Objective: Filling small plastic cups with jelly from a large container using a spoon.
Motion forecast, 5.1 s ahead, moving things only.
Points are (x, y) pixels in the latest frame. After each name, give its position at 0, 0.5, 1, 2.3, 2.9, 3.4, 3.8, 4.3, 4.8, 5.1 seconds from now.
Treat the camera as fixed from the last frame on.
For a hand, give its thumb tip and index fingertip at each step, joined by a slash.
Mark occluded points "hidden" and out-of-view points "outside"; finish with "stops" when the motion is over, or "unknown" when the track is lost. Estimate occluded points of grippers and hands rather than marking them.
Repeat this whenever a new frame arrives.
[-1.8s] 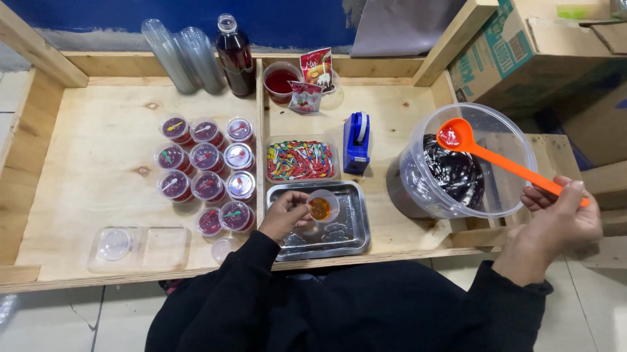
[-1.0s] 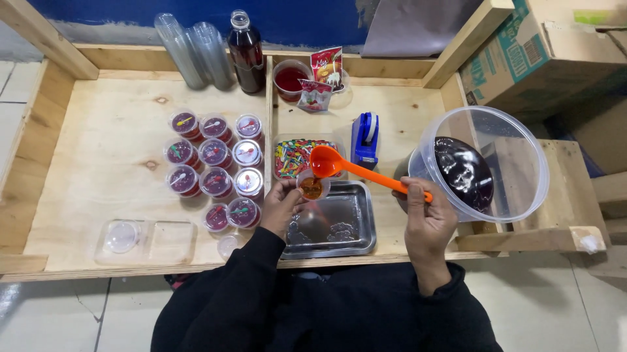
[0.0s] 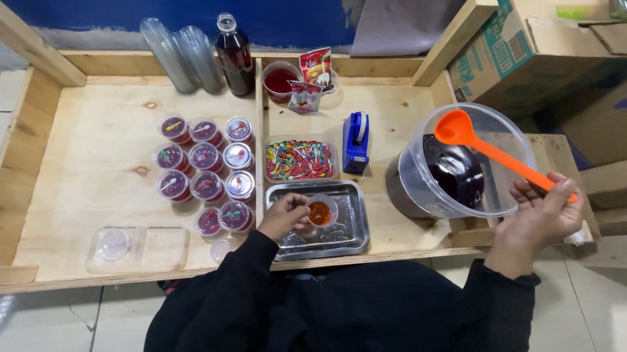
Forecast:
orange plastic ladle: (500, 157) (473, 169) (499, 171) (351, 180) (425, 156) (481, 170) (471, 171) (502, 175) (464, 171) (396, 175)
small clear plastic cup: (320, 211) (326, 229) (326, 226) (306, 189) (317, 202) (334, 235) (334, 237) (334, 234) (324, 209) (314, 196)
left hand: (305, 210)/(309, 203) (313, 223)/(317, 217) (312, 220)/(316, 214) (295, 194)/(292, 184) (303, 204)/(305, 195) (320, 230)/(325, 224) (321, 232)/(326, 225) (320, 230)/(325, 223) (309, 211)/(312, 202) (303, 199)/(301, 190)
right hand: (575, 181)/(557, 173) (510, 168)/(503, 168) (561, 178)/(545, 176) (406, 188)/(389, 190) (497, 170)/(481, 167) (527, 170)/(516, 170) (508, 167)/(498, 167) (575, 184)/(555, 181) (540, 180)/(531, 179) (465, 173)/(449, 176)

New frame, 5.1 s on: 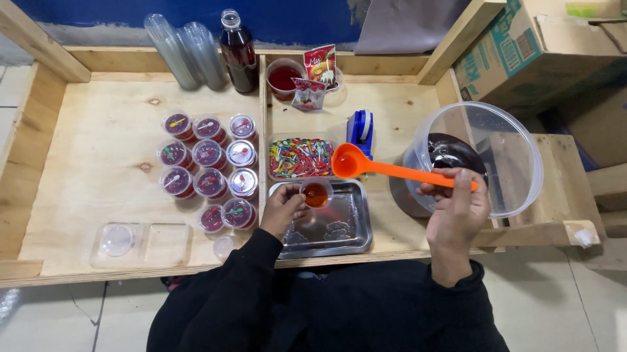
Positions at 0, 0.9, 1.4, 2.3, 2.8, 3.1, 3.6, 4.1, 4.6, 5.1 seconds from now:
orange plastic ladle: (398, 172) (374, 179) (499, 161) (476, 170) (512, 167) (485, 165) (373, 178) (347, 181) (454, 151) (497, 162)
small clear plastic cup: (315, 194) (315, 194) (334, 224) (339, 241) (332, 219) (322, 203) (311, 189) (308, 187) (315, 196) (321, 204)
left hand: (304, 196)/(302, 188) (303, 195)/(301, 187) (320, 221)/(324, 214) (325, 235)/(331, 229) (317, 218)/(321, 210) (307, 206)/(310, 196) (298, 194)/(297, 184) (295, 192)/(294, 182) (300, 199)/(302, 189) (306, 206)/(309, 196)
right hand: (468, 170)/(452, 174) (443, 175)/(425, 180) (573, 181)/(556, 173) (517, 167)/(506, 167) (590, 186)/(571, 182) (566, 180)/(550, 177) (440, 177)/(419, 182) (391, 209)/(379, 205) (524, 176)/(508, 169) (568, 178)/(552, 172)

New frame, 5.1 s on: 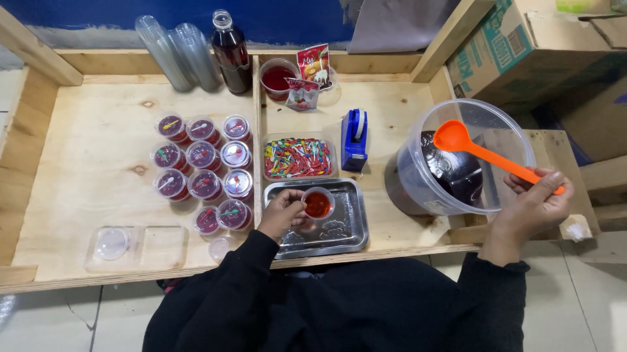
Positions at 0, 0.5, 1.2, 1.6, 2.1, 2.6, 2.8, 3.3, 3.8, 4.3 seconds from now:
orange plastic ladle: (492, 158) (474, 164) (497, 167) (501, 159) (392, 172) (351, 183) (344, 186) (379, 183) (354, 190) (352, 210)
small clear plastic cup: (317, 203) (333, 231) (331, 228) (321, 207) (313, 197) (312, 196) (313, 196) (314, 199) (312, 199) (309, 203)
left hand: (302, 205)/(305, 196) (320, 226)/(324, 220) (317, 223)/(322, 217) (306, 208)/(310, 199) (300, 201)/(300, 191) (299, 201)/(299, 190) (299, 201)/(299, 190) (299, 205)/(300, 193) (299, 206)/(300, 194) (299, 210)/(299, 200)
right hand: (562, 173)/(546, 168) (512, 163)/(503, 164) (563, 173)/(545, 173) (589, 181)/(568, 172) (460, 168)/(443, 173) (392, 195)/(382, 198) (377, 209)/(372, 207) (408, 171)/(400, 177) (368, 182)/(367, 183) (378, 225)/(376, 215)

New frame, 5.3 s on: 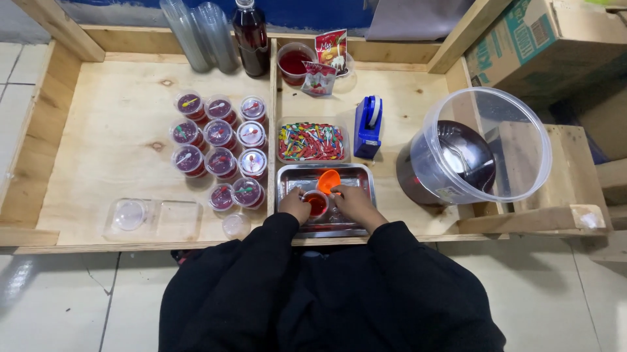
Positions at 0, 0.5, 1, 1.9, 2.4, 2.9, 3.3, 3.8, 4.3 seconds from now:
clear round cup lid: (129, 214) (129, 214) (129, 214) (111, 215) (101, 215) (103, 209) (107, 211) (103, 207) (97, 206)
left hand: (306, 206)/(306, 197) (304, 205)/(305, 198) (303, 206)/(301, 198) (116, 213)/(113, 204) (73, 206)/(88, 207) (80, 203)/(89, 208) (92, 200)/(96, 207) (85, 202)/(90, 204) (81, 206)/(78, 200)
right hand: (334, 196)/(332, 192) (325, 205)/(324, 201) (326, 198)/(326, 193) (141, 213)/(137, 207) (110, 206)/(104, 202) (106, 209)/(103, 195) (109, 212)/(105, 205) (109, 207)/(112, 200) (100, 191)/(97, 186)

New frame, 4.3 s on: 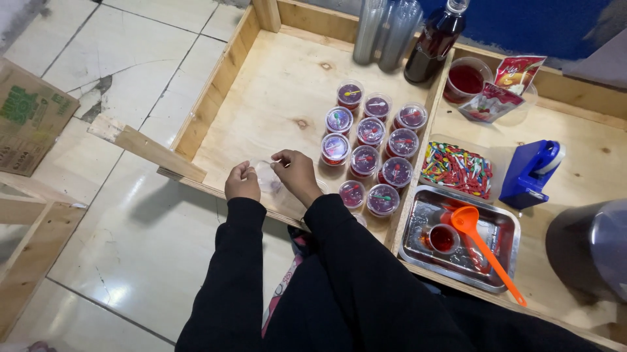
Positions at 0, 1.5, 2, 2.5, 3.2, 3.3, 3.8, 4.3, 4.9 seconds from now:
clear round cup lid: (263, 173) (446, 246) stops
left hand: (251, 168)/(248, 162) (434, 239)/(427, 232) (435, 243)/(434, 242) (434, 242)/(434, 242) (437, 245)/(435, 241) (438, 245)/(433, 244) (442, 248)/(431, 246) (440, 243)/(436, 243) (438, 246)/(433, 247)
right hand: (278, 164)/(275, 158) (470, 251)/(468, 247) (465, 250)/(463, 244) (451, 251)/(459, 243) (450, 250)/(462, 240) (452, 251)/(461, 239) (463, 248)/(455, 232) (450, 249)/(459, 239) (452, 251)/(462, 239)

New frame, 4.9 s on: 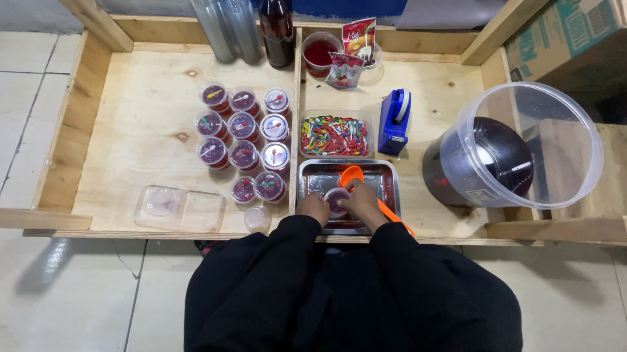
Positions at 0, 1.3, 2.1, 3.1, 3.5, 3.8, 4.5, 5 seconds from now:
left hand: (325, 204)/(323, 207) (325, 201)/(324, 205) (326, 197)/(323, 196) (328, 204)/(323, 204) (328, 206)/(323, 206) (327, 202)/(321, 201) (329, 200)/(322, 190) (328, 203)/(322, 204)
right hand: (340, 204)/(347, 191) (338, 200)/(346, 186) (344, 192)/(347, 182) (339, 196)/(336, 183) (338, 194)/(334, 181) (345, 199)/(346, 184) (339, 199)/(345, 184) (340, 198)/(330, 185)

